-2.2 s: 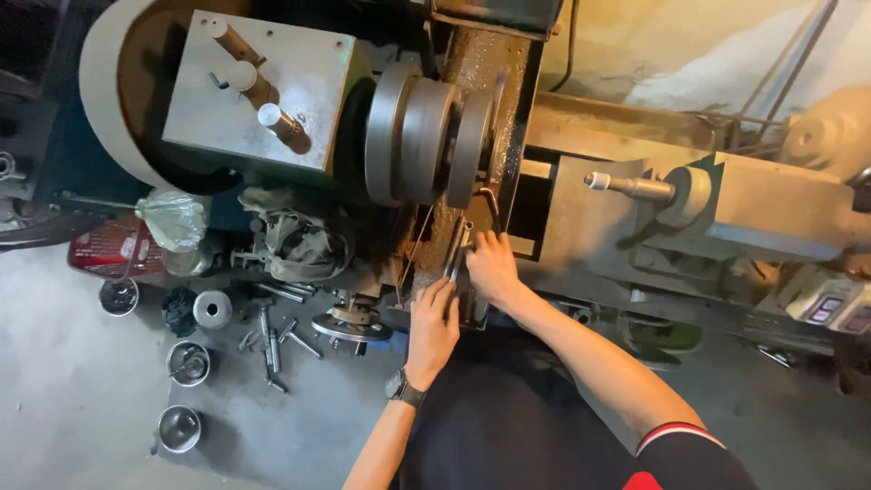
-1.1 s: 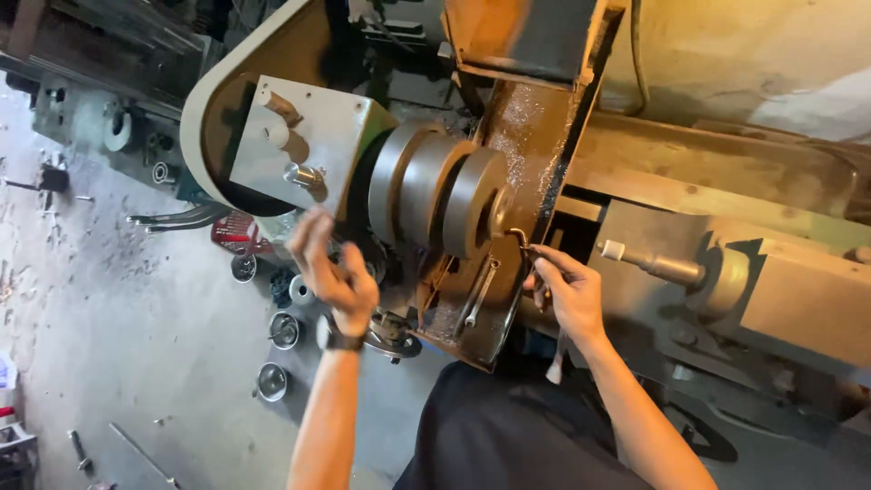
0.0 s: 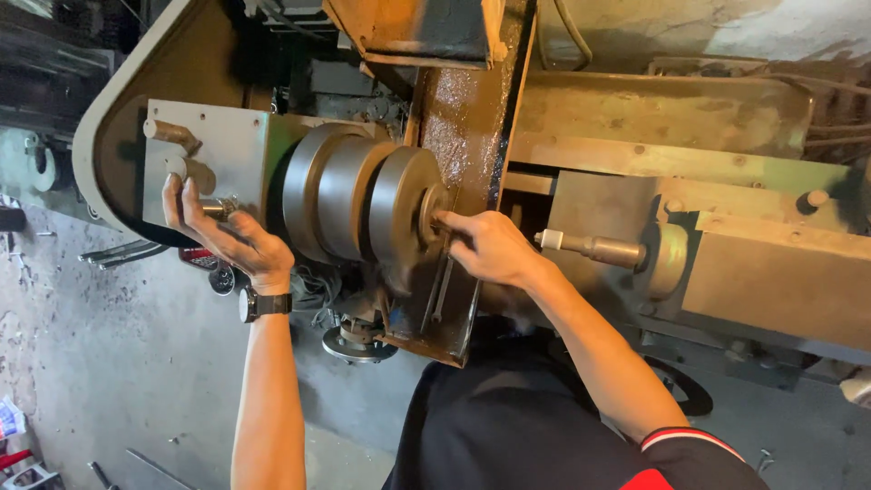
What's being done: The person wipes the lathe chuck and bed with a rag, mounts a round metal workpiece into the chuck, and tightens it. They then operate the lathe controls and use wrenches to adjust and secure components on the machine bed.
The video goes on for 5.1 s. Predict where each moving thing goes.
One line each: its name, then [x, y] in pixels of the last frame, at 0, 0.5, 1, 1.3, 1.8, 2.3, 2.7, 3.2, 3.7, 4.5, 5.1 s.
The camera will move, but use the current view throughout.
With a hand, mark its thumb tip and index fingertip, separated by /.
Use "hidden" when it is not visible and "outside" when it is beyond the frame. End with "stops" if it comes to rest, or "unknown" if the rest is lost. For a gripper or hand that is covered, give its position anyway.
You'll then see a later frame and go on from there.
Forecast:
strip of emery cloth: hidden [508, 290] [518, 294] [516, 296] [518, 301] [524, 299] [519, 297] [527, 303] [527, 300] [520, 301] [519, 296]
right hand: [456, 243]/[437, 213] [453, 242]/[429, 226] [454, 242]/[430, 221] [454, 246]/[434, 236] [453, 244]/[439, 236] [460, 244]/[442, 224] [458, 244]/[437, 228] [456, 246]/[438, 231] [458, 245]/[436, 221] [459, 244]/[451, 241] [462, 243]/[446, 234]

